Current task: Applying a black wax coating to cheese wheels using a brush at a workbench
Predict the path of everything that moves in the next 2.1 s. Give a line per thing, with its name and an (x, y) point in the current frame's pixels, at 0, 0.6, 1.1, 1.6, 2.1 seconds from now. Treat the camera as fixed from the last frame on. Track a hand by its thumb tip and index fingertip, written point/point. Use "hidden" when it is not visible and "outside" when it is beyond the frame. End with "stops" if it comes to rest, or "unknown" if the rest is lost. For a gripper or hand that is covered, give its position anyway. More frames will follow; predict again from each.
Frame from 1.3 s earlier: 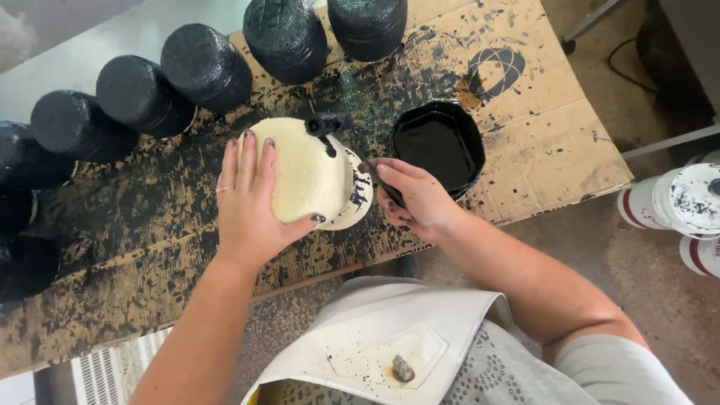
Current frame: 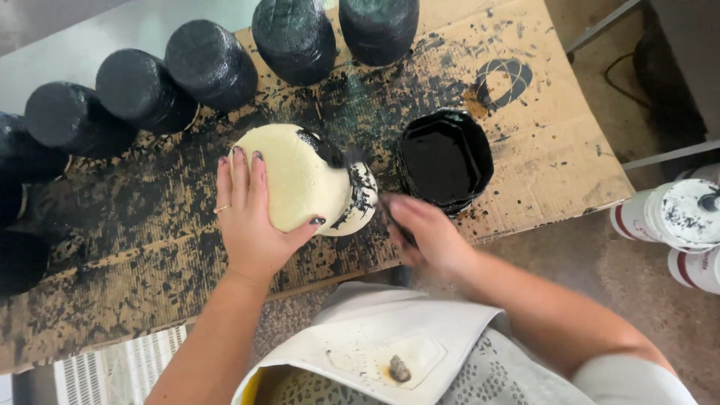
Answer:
pale yellow cheese wheel: (290, 178) (297, 165) (291, 187) (289, 197) (287, 195)
black wax-coated brush: (377, 192) (383, 197) (378, 213) (379, 212) (370, 183)
left hand: (321, 217)/(258, 156) (325, 221)/(275, 139) (312, 240)/(264, 165) (302, 251)/(246, 181) (304, 249)/(239, 177)
right hand: (396, 207)/(382, 198) (404, 215)/(392, 204) (403, 228)/(389, 221) (398, 223)/(384, 216) (389, 195)/(374, 187)

